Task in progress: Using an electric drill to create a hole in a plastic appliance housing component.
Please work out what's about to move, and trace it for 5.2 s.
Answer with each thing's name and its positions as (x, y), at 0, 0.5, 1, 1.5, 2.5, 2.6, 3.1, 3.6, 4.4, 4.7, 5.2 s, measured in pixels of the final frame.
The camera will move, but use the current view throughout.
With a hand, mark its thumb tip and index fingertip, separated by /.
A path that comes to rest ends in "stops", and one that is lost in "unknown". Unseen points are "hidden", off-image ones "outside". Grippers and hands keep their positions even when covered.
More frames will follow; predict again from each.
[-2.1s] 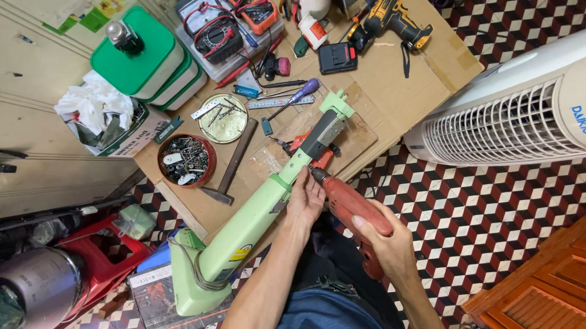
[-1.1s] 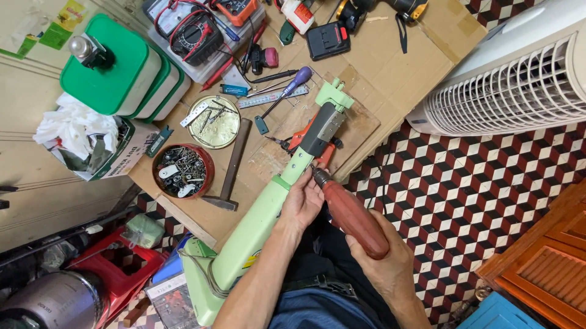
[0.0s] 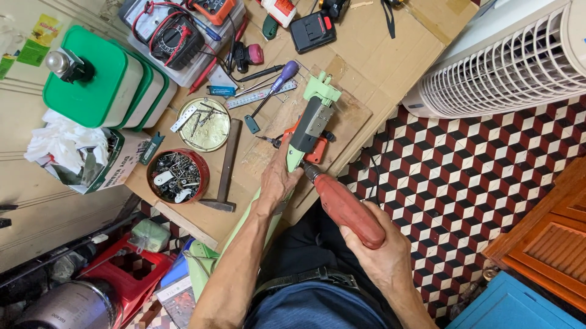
left hand: (299, 171)/(288, 133) (303, 172)/(289, 139) (300, 167)/(286, 147) (299, 167)/(285, 152) (284, 161)/(279, 154) (284, 161)/(278, 154) (286, 161)/(279, 154) (287, 160)/(280, 154) (288, 159)/(281, 155) (289, 161)/(281, 155) (293, 161)/(282, 153)
right hand: (343, 232)/(364, 205) (351, 230)/(368, 206) (347, 232)/(364, 206) (342, 232)/(361, 206) (322, 223)/(344, 191) (319, 218)/(343, 188) (316, 222)/(342, 188) (320, 219)/(346, 183) (331, 218)/(360, 184) (330, 217)/(353, 181) (324, 216)/(351, 179)

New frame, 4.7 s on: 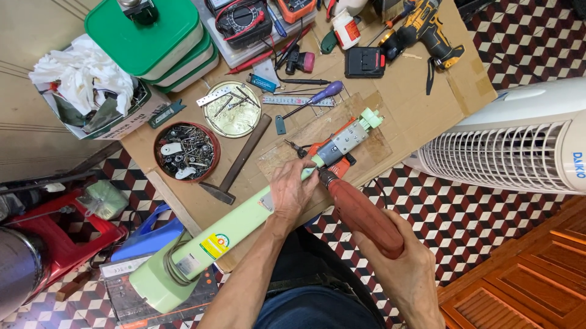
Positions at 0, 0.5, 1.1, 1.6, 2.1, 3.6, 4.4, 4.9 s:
left hand: (315, 173)/(310, 166) (316, 175)/(309, 164) (317, 175)/(312, 153) (318, 175)/(314, 167) (319, 175)/(316, 169) (323, 182)/(316, 157) (331, 183)/(325, 164) (329, 179)/(324, 171)
right hand: (357, 238)/(382, 211) (352, 236)/(382, 208) (353, 240)/(375, 216) (351, 239)/(372, 213) (347, 247)/(375, 207) (352, 251)/(384, 226) (367, 246)/(394, 223) (362, 242)/(391, 218)

